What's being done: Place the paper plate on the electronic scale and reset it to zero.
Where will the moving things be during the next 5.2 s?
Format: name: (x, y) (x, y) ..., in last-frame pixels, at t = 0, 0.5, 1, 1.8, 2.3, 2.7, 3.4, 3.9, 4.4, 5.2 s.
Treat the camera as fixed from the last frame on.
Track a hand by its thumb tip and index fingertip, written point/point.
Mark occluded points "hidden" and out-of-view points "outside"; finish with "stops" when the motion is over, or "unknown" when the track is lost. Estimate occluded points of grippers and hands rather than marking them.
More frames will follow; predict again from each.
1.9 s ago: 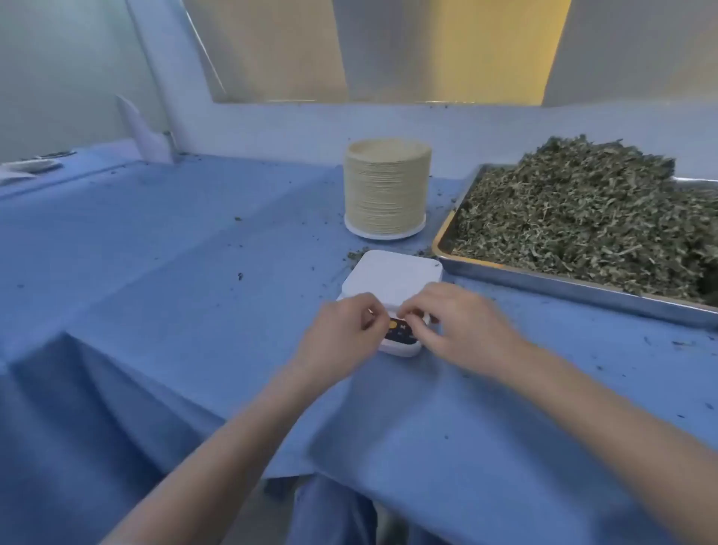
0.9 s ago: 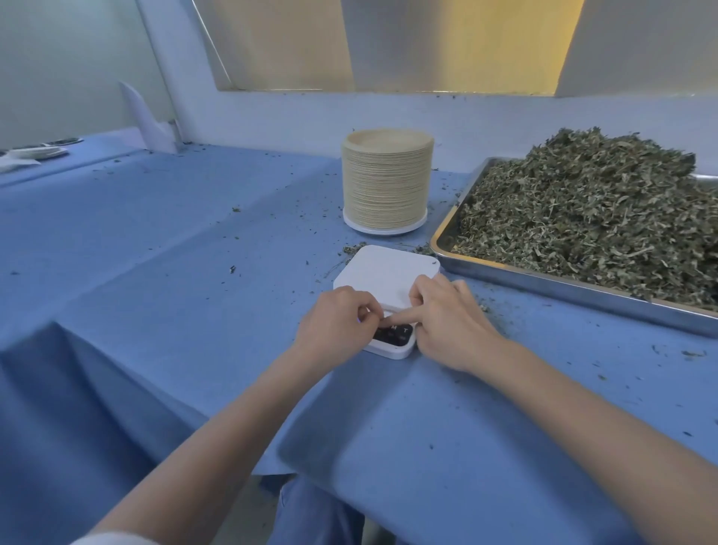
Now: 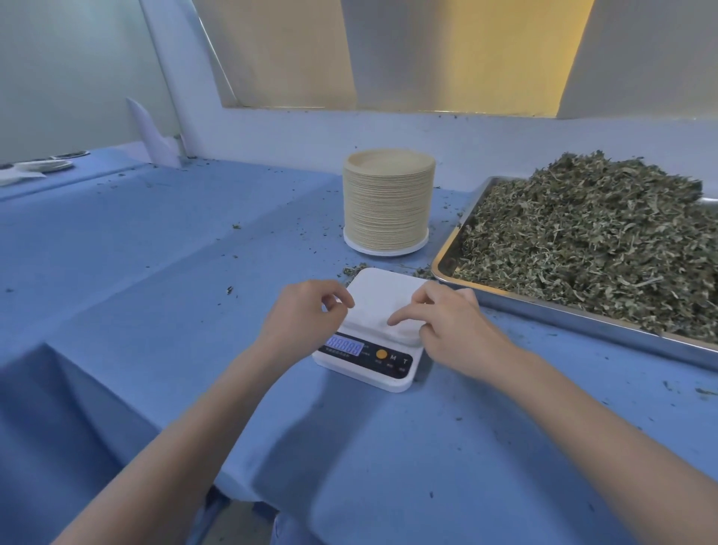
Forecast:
beige paper plate: (389, 163) (389, 163) (389, 158) (397, 140) (389, 192) (382, 281) (378, 303) stops
left hand: (331, 301)/(353, 306) (368, 248)/(385, 249) (369, 152)/(367, 146) (349, 141)/(361, 133) (317, 184)/(332, 176) (326, 277)/(341, 266) (347, 265)/(329, 242) (365, 266)/(372, 252) (327, 265)/(324, 252) (324, 282)/(307, 268)
right hand: (430, 318)/(382, 318) (396, 247)/(377, 245) (405, 152)/(401, 150) (435, 137)/(429, 125) (437, 186)/(428, 174) (426, 273)/(411, 241) (394, 280)/(392, 253) (398, 357)/(386, 283) (391, 363)/(387, 260) (396, 365)/(380, 270)

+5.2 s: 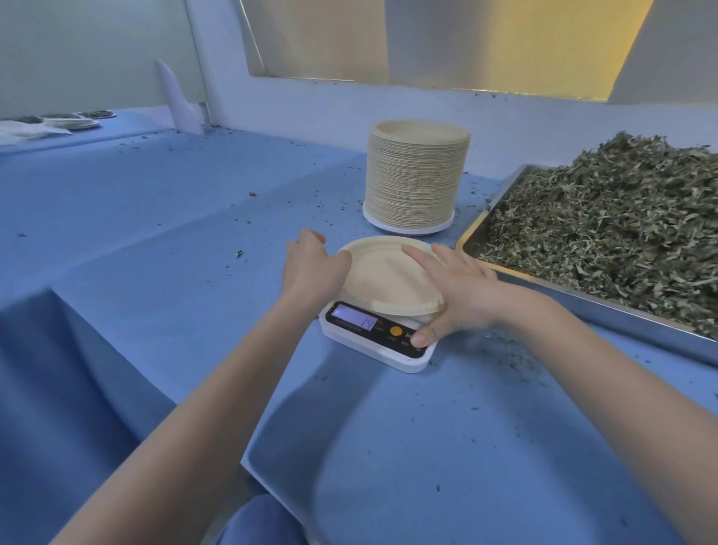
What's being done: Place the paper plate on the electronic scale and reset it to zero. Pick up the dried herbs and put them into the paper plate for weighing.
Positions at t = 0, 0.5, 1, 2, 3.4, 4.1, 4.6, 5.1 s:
handful of dried herbs: hidden hidden hidden (585, 252) (512, 160) (411, 261) stops
left hand: (339, 250)/(321, 235) (346, 260)/(345, 235) (348, 227)/(329, 208) (581, 274)/(567, 201) (492, 171)/(505, 164) (411, 218)/(410, 198) (389, 221)/(393, 218) (510, 227)/(511, 222)
right hand: (409, 345)/(401, 243) (421, 342)/(412, 236) (401, 322)/(396, 199) (576, 294)/(589, 226) (502, 172)/(489, 139) (401, 205)/(398, 190) (386, 207)/(383, 203) (509, 214)/(507, 210)

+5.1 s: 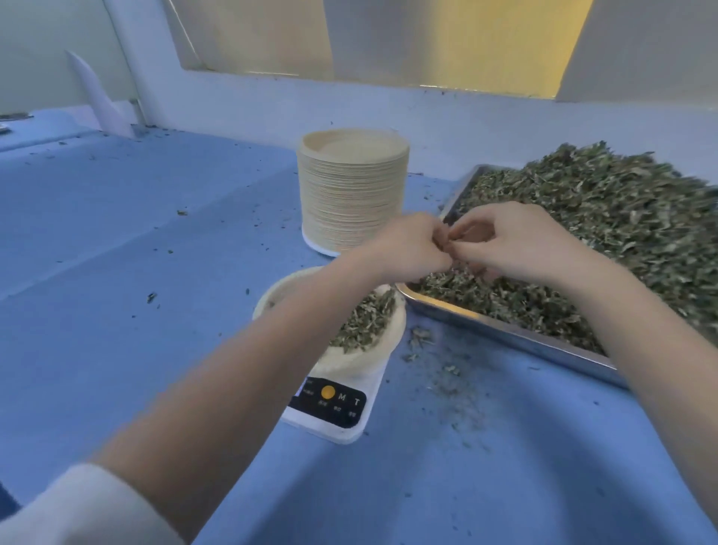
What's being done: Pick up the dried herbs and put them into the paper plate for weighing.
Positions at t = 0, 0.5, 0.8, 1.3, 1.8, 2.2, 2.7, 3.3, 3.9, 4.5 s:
handful of dried herbs: hidden (482, 291) (477, 243) (435, 219) (328, 309) hidden hidden hidden hidden hidden
handful of dried herbs: hidden hidden hidden hidden hidden hidden hidden (434, 282) (401, 228) (356, 300)
left hand: (448, 261)/(450, 254) (469, 298)/(466, 289) (463, 250)/(476, 232) (420, 243)/(439, 214) (309, 280)/(330, 253) (328, 248)/(340, 243) (371, 245)/(384, 242) (429, 255)/(440, 244) (363, 205)/(384, 200) (296, 237)/(323, 237)
right hand: (445, 247)/(444, 242) (471, 310)/(479, 297) (480, 251)/(464, 224) (436, 229)/(428, 197) (314, 270)/(314, 250) (315, 250)/(324, 248) (375, 242)/(379, 244) (432, 288)/(432, 294) (396, 224)/(386, 218) (352, 245)/(344, 248)

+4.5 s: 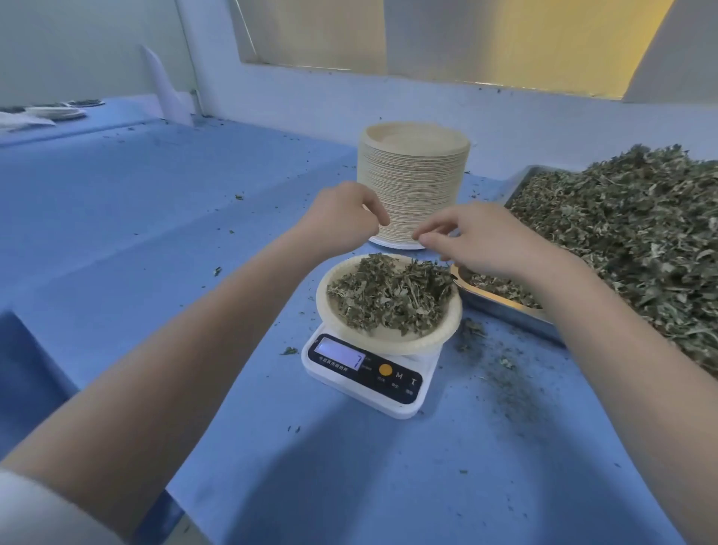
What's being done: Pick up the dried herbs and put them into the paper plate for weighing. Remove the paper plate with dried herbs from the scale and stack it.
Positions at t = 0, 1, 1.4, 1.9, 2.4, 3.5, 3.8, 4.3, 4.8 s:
beige paper plate: (388, 301) (380, 289) (269, 228) (263, 234) (272, 200) stops
beige paper plate: (415, 139) (415, 139) (415, 139) (415, 139) (415, 139) (418, 137) (422, 125) (429, 107) (413, 181)
left hand: (363, 222)/(389, 224) (365, 244)/(343, 230) (260, 202)/(236, 181) (247, 214)/(230, 204) (251, 199)/(235, 195) (370, 145)/(375, 151) (373, 133)/(376, 140) (377, 115)/(376, 118) (332, 184)/(341, 175)
right hand: (416, 233)/(406, 236) (408, 353)/(389, 222) (289, 276)/(276, 175) (284, 266)/(275, 197) (312, 198)/(314, 185) (458, 152)/(468, 136) (469, 132)/(472, 124) (481, 119)/(481, 106) (458, 192)/(477, 203)

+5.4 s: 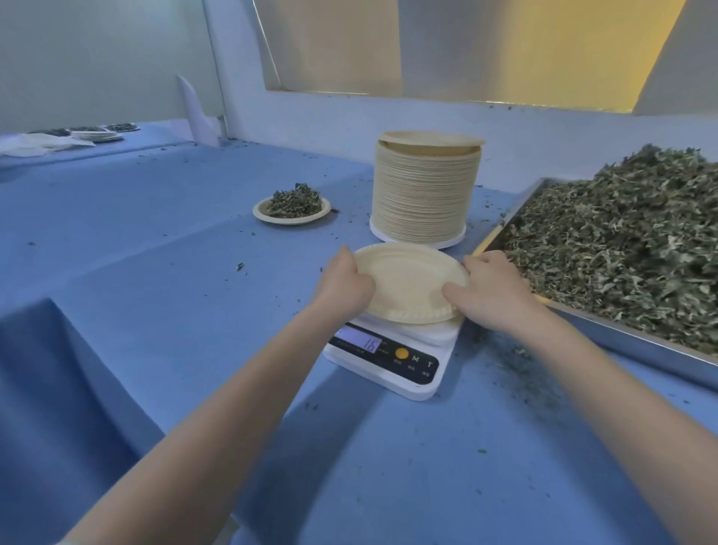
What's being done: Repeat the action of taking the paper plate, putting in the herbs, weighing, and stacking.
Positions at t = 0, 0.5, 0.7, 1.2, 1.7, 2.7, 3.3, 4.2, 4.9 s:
handful of dried herbs: hidden hidden hidden hidden hidden hidden hidden (589, 284) (564, 239)
left hand: (359, 276)/(348, 245) (362, 248)/(346, 226) (363, 253)/(355, 234) (363, 241)/(357, 222) (382, 238)/(379, 216) (362, 262)/(351, 232) (389, 239)/(385, 210) (571, 309)/(546, 231) (555, 259)/(552, 197)
right hand: (442, 285)/(457, 282) (421, 250)/(432, 234) (414, 253)/(421, 242) (415, 259)/(422, 239) (417, 323)/(408, 253) (423, 364)/(394, 278) (433, 334)/(404, 258) (602, 325)/(595, 245) (554, 261)/(551, 221)

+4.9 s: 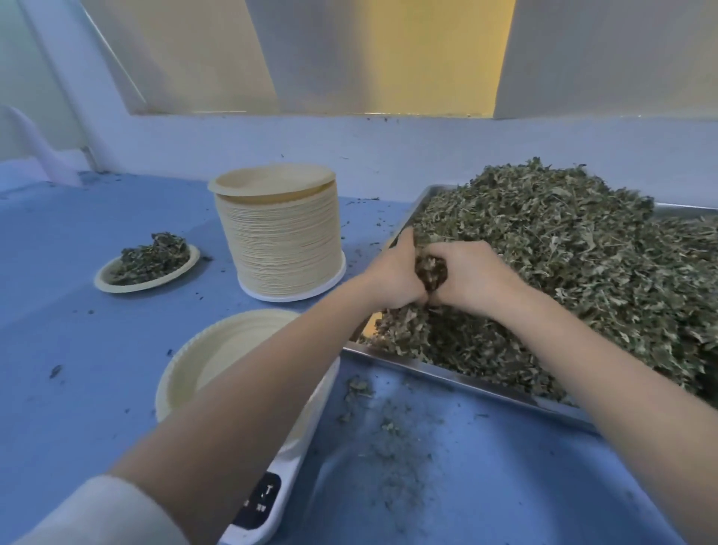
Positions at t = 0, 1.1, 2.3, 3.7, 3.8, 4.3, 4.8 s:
handful of dried herbs: (429, 273) (264, 319) (231, 291) (237, 294) (236, 295) (236, 289) (257, 278)
left hand: (421, 298)/(413, 228) (247, 328)/(255, 266) (208, 313)/(230, 275) (226, 318)/(228, 280) (227, 313)/(226, 281) (245, 318)/(225, 270) (247, 336)/(247, 292)
right hand: (421, 301)/(416, 254) (246, 335)/(248, 294) (211, 310)/(207, 285) (177, 295)/(201, 294) (170, 295)/(196, 297) (179, 288)/(198, 291) (200, 267)/(219, 283)

